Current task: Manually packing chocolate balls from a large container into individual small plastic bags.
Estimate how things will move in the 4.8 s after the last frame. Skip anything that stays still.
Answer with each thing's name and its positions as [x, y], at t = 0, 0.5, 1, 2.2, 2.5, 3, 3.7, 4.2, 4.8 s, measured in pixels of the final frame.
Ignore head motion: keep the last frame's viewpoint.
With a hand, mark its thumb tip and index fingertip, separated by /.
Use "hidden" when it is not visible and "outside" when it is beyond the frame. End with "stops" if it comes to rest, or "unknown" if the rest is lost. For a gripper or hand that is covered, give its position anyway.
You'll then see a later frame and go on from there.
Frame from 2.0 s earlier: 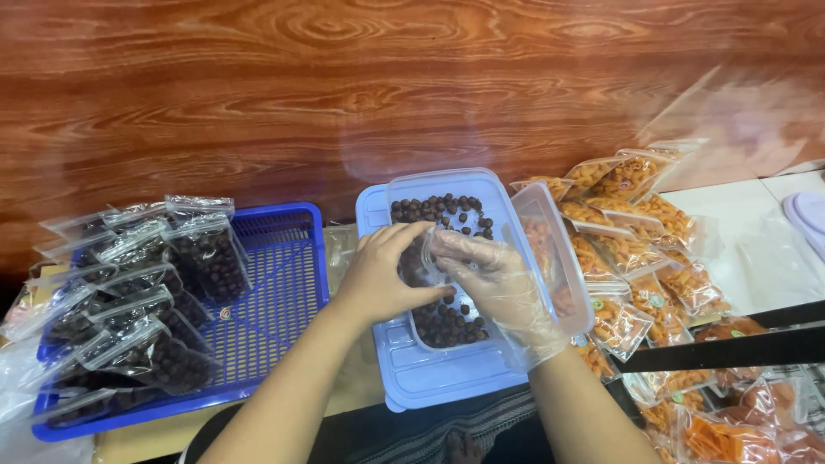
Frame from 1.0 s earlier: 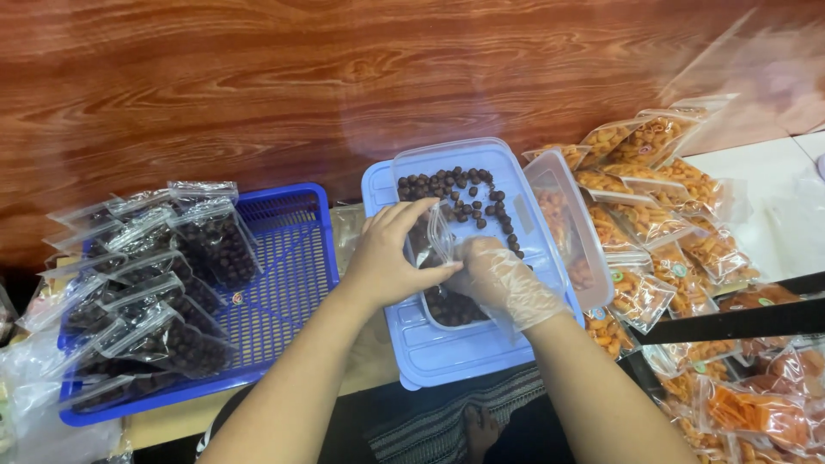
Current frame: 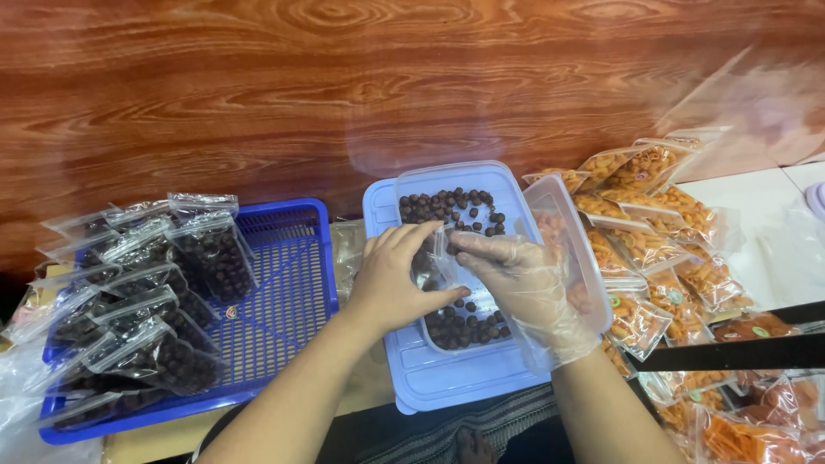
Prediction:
left hand: [461, 294]/[441, 223] [451, 274]/[434, 222] [452, 289]/[424, 212] [459, 297]/[442, 227] [455, 293]/[436, 221] [446, 283]/[431, 219] [426, 296]/[426, 209] [407, 283]/[411, 226] [396, 284]/[401, 232]
right hand: [462, 259]/[455, 237] [457, 252]/[452, 226] [441, 304]/[446, 290] [456, 270]/[451, 242] [462, 254]/[444, 232] [442, 278]/[442, 237] [457, 257]/[453, 255] [468, 240]/[463, 241] [468, 240]/[461, 238]

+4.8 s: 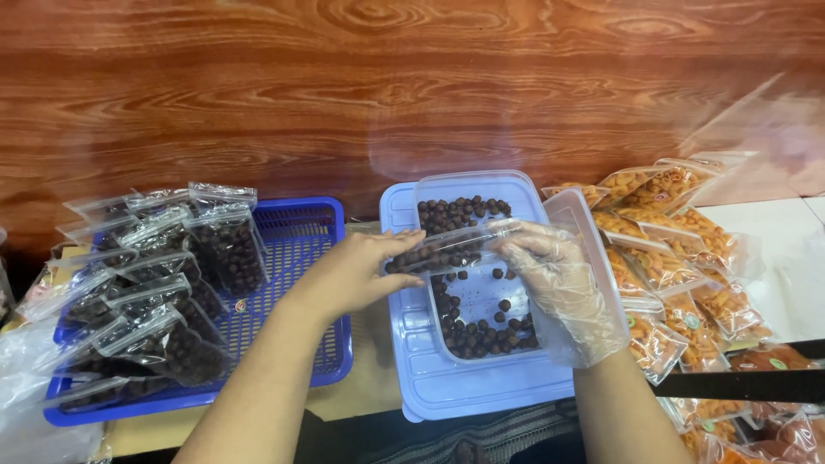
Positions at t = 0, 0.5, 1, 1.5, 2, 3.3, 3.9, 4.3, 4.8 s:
clear zip bag of chocolate balls: [440, 251] [434, 257] [427, 246] [424, 256] [428, 260] [437, 269] [436, 272] [424, 253] [405, 242]
left hand: [414, 287]/[421, 235] [455, 284]/[453, 222] [449, 286]/[428, 209] [449, 299]/[433, 217] [449, 308]/[435, 222] [463, 313]/[454, 231] [463, 314]/[461, 233] [457, 280]/[443, 210] [427, 231]/[398, 185]
right hand: [490, 246]/[483, 245] [454, 260]/[443, 257] [449, 295]/[444, 265] [447, 306]/[445, 297] [445, 307]/[453, 299] [478, 268]/[459, 247] [459, 279]/[450, 267] [489, 252]/[487, 238] [484, 259]/[475, 247]

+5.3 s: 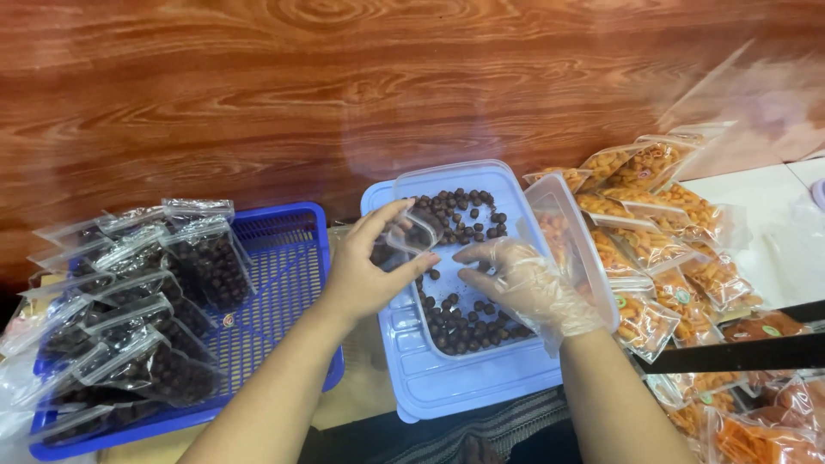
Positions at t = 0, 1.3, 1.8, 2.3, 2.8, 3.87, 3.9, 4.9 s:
clear zip bag of chocolate balls: [404, 240] [401, 243] [398, 247] [398, 245] [397, 246] [414, 254] [414, 254] [425, 267]
handful of chocolate balls: hidden hidden hidden hidden hidden [459, 274] [458, 274] [474, 246]
left hand: [433, 261]/[408, 200] [429, 268]/[411, 200] [427, 267]/[409, 203] [426, 267]/[407, 204] [427, 263]/[408, 201] [441, 287]/[421, 209] [442, 288]/[422, 210] [452, 286]/[442, 216]
right hand: [461, 271]/[455, 260] [419, 237]/[412, 214] [444, 227]/[444, 206] [455, 243]/[456, 231] [416, 224]/[409, 202] [449, 293]/[446, 268] [446, 293]/[444, 270] [452, 251]/[449, 222]

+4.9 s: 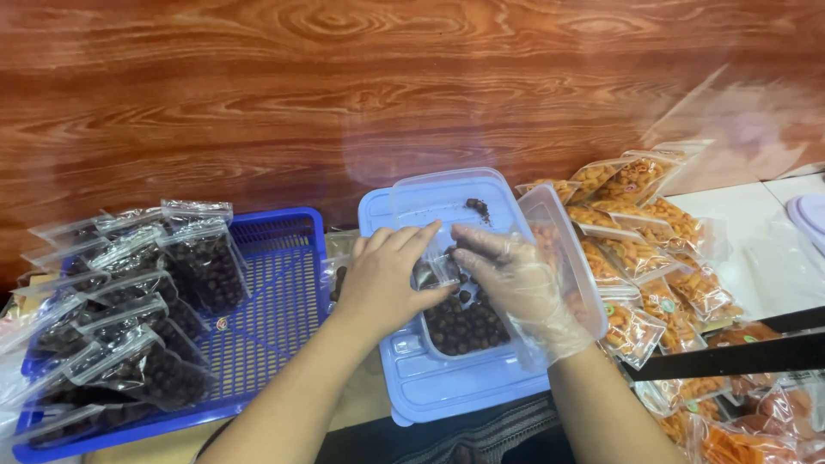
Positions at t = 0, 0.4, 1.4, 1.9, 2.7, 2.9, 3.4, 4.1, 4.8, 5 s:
handful of chocolate balls: [470, 251] [448, 247] [465, 263] [457, 243] [450, 249] [453, 246] [443, 241] [455, 243] hidden hidden
right hand: [449, 256]/[447, 228] [454, 263]/[445, 214] [450, 284]/[444, 259] [455, 246]/[451, 224] [447, 249]/[446, 230] [454, 239]/[447, 223] [441, 234]/[444, 217] [448, 251]/[448, 224] [478, 253]/[467, 228] [478, 287]/[469, 254]

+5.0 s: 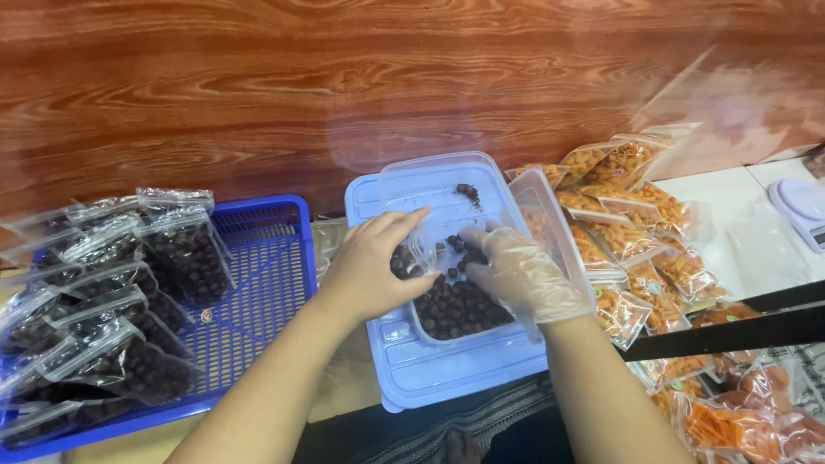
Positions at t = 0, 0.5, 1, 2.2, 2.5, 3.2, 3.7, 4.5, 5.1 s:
left hand: [435, 281]/[428, 210] [420, 280]/[422, 210] [429, 278]/[423, 207] [433, 271]/[423, 205] [434, 270]/[428, 209] [426, 278]/[422, 210] [424, 277]/[420, 209] [428, 277]/[419, 209] [446, 293]/[429, 215]
right hand: [468, 272]/[458, 239] [456, 279]/[452, 254] [456, 277]/[446, 263] [448, 235]/[442, 222] [449, 264]/[414, 251] [463, 242]/[446, 212] [449, 230]/[436, 217] [450, 272]/[435, 261] [452, 283]/[442, 267]

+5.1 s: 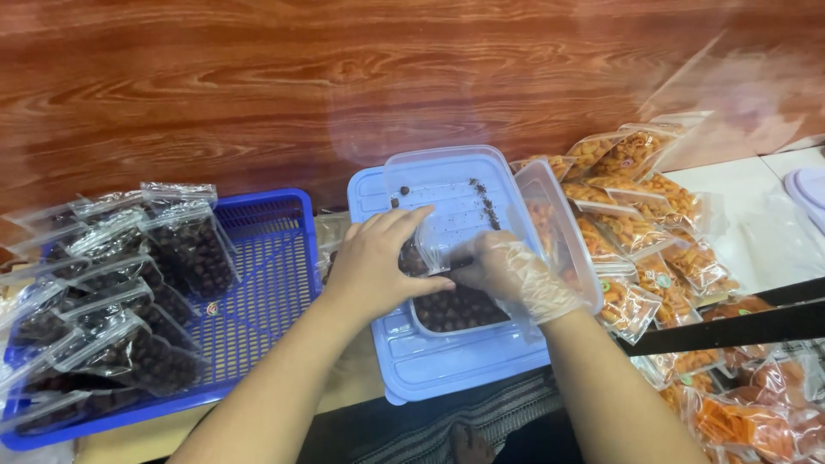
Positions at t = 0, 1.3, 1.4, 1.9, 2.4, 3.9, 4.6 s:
clear zip bag of chocolate balls: [415, 254] [411, 246] [411, 244] [403, 246] [398, 245] [404, 245] [408, 249]
left hand: [447, 286]/[430, 207] [449, 272]/[420, 195] [447, 269]/[418, 193] [436, 268]/[418, 200] [422, 272]/[407, 200] [435, 272]/[416, 193] [437, 273]/[419, 196]
right hand: [454, 276]/[444, 260] [449, 218]/[438, 198] [444, 227]/[428, 222] [428, 250]/[402, 246] [451, 238]/[434, 210] [459, 271]/[451, 252] [451, 275]/[439, 264]

